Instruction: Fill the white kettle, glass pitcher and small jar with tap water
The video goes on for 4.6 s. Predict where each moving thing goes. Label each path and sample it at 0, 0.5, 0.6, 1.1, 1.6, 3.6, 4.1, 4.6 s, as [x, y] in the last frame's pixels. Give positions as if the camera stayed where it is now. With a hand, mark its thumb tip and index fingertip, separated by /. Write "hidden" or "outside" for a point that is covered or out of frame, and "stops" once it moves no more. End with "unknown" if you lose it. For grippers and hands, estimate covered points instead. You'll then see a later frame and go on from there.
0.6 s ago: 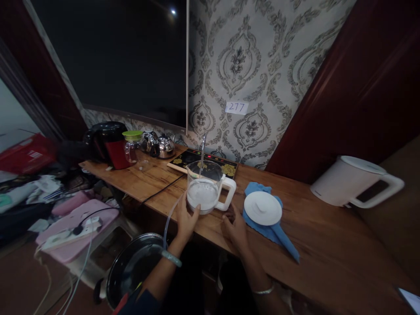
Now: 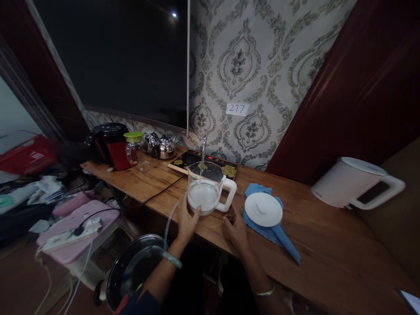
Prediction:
left hand: [198, 205]/[188, 193] [198, 205]/[188, 192] [198, 205]/[188, 192] [198, 205]/[188, 192] [198, 205]/[188, 192] [200, 213]/[189, 196] stops

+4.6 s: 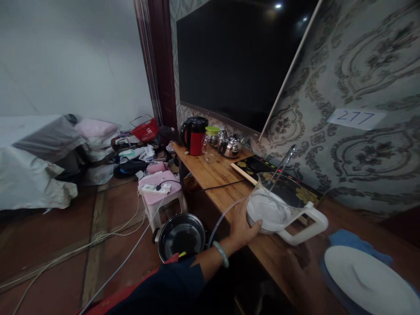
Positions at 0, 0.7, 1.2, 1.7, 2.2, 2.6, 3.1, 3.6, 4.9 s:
left hand: [260, 223]/[251, 198] [258, 220]/[249, 198] [257, 220]/[248, 199] [256, 219]/[247, 198] [253, 214]/[246, 196] stops

